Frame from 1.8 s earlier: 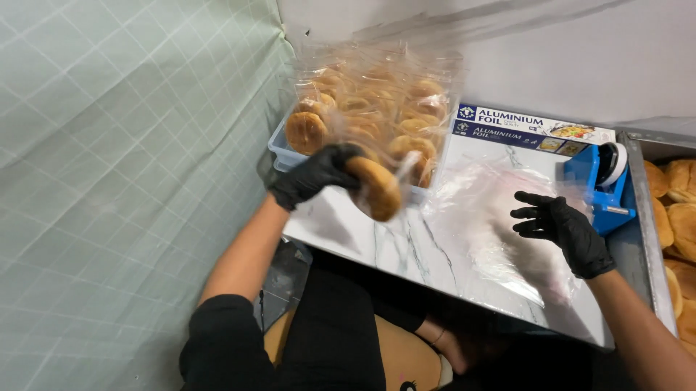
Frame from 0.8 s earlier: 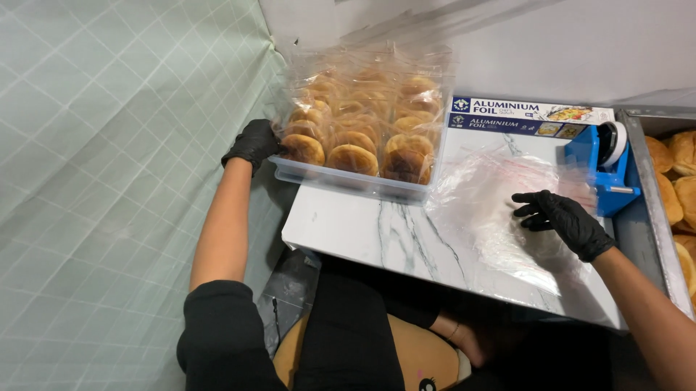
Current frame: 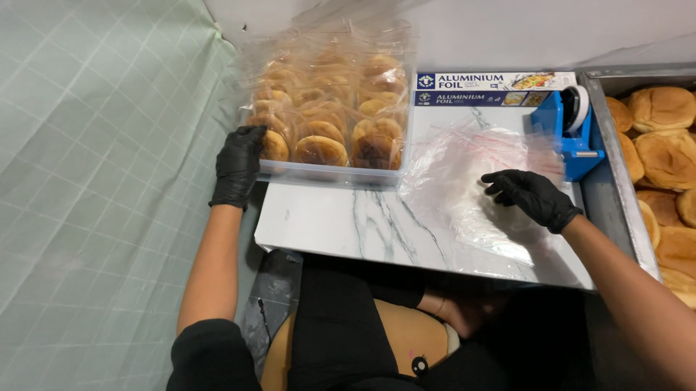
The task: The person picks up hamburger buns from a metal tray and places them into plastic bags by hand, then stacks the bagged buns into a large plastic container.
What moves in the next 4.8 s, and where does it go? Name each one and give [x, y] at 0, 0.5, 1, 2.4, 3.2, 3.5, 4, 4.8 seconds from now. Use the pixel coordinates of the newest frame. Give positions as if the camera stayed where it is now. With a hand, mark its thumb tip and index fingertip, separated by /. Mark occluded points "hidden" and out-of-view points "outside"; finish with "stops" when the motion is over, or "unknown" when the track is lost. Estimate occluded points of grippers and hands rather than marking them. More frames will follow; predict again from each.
clear plastic bag: hidden [486, 195] [486, 195] [497, 198] [504, 197] [500, 193] [493, 196] [490, 187]
left hand: [258, 146]/[266, 126] [429, 186]/[439, 171] [463, 176]/[472, 156] [478, 165]/[474, 161] [478, 167]/[473, 161] [474, 165]/[458, 161] [479, 177]/[488, 157] [477, 157]/[477, 149]
right hand: [499, 180]/[483, 178] [479, 204]/[476, 180] [506, 181]/[506, 165] [515, 167]/[521, 156] [529, 152]/[526, 156] [543, 148]/[552, 135] [497, 174]/[510, 137] [511, 163]/[516, 150]

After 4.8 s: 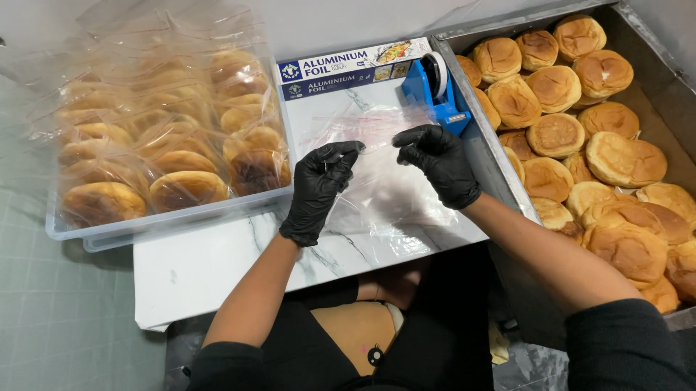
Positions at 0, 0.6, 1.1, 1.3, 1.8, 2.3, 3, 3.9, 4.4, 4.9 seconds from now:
clear plastic bag: [383, 187] [393, 195] [386, 188] [396, 187] [401, 197] [400, 201] [404, 216] [400, 213] [401, 201] [399, 196]
left hand: [362, 153]/[359, 145] [348, 163]/[351, 155] [335, 160]/[332, 159] [341, 160]/[340, 157] [375, 182]/[373, 149] [369, 174]/[379, 153] [376, 189]/[386, 172] [368, 178]/[368, 181] [367, 178]/[368, 167] [360, 168]/[360, 167]
right hand: [396, 148]/[396, 133] [416, 154]/[419, 153] [414, 153]/[411, 153] [426, 148]/[424, 147] [438, 162]/[439, 163] [447, 163]/[443, 165] [436, 170]/[430, 174] [435, 171]/[427, 173] [607, 118]/[609, 110] [615, 200]/[624, 193]

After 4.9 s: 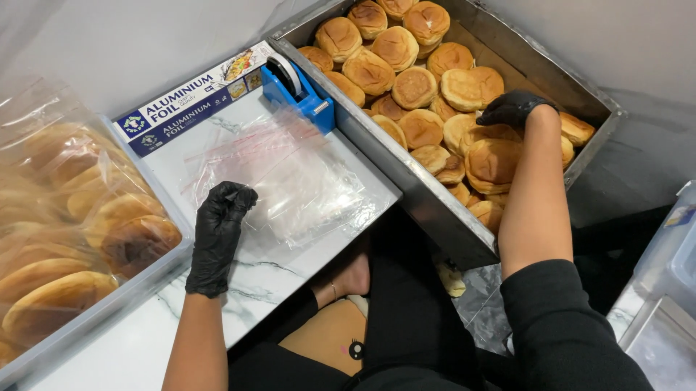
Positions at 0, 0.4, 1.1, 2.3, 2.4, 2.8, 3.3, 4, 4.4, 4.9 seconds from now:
clear plastic bag: [294, 204] [295, 205] [295, 203] [307, 215] [307, 214] [305, 208] [297, 209] [291, 215] [286, 210] [281, 220]
hamburger bun: [488, 139] [492, 139] [454, 109] [262, 153] [255, 158] [244, 167] [250, 183] [252, 202] [241, 197] [249, 223]
left hand: [247, 193]/[246, 192] [248, 193]/[245, 192] [246, 194]/[248, 191] [260, 202]/[264, 204] [261, 202]/[265, 202] [254, 199]/[259, 197] [243, 191]/[249, 193] [253, 189]/[241, 188] [240, 181]/[228, 191] [232, 181]/[227, 193]
right hand: [477, 124]/[482, 116] [474, 145]/[479, 123] [459, 108]/[466, 78] [281, 134]/[271, 109] [276, 141]/[262, 111] [273, 152]/[255, 121] [270, 176]/[251, 148] [260, 175]/[245, 170] [269, 186]/[242, 147] [271, 187]/[258, 171]

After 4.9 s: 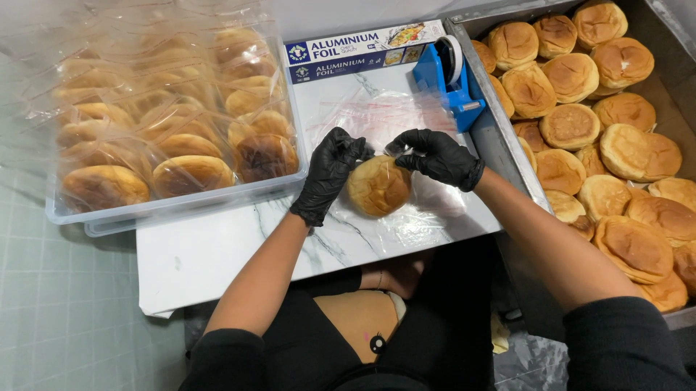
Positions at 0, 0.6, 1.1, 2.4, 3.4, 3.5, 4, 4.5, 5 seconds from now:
clear plastic bag: [386, 195] [378, 204] [372, 213] [394, 136] [399, 139] [398, 139] [397, 129] [390, 139] [388, 138]
hamburger bun: [378, 186] [375, 201] [368, 215] [381, 135] [388, 137] [385, 138] [385, 127] [376, 138] [374, 138]
left hand: [364, 140]/[354, 149] [370, 142]/[363, 148] [366, 142]/[375, 149] [372, 147]/[363, 118] [386, 162]/[376, 124] [386, 169]/[377, 130] [381, 160]/[344, 106] [378, 147]/[368, 126] [371, 141]/[367, 125]
right hand: [391, 161]/[386, 142] [389, 193]/[387, 159] [383, 223]/[383, 181] [438, 94]/[410, 96] [395, 148]/[395, 127] [391, 153]/[393, 131] [390, 141]/[392, 124] [390, 151]/[395, 132] [416, 126]/[412, 113]

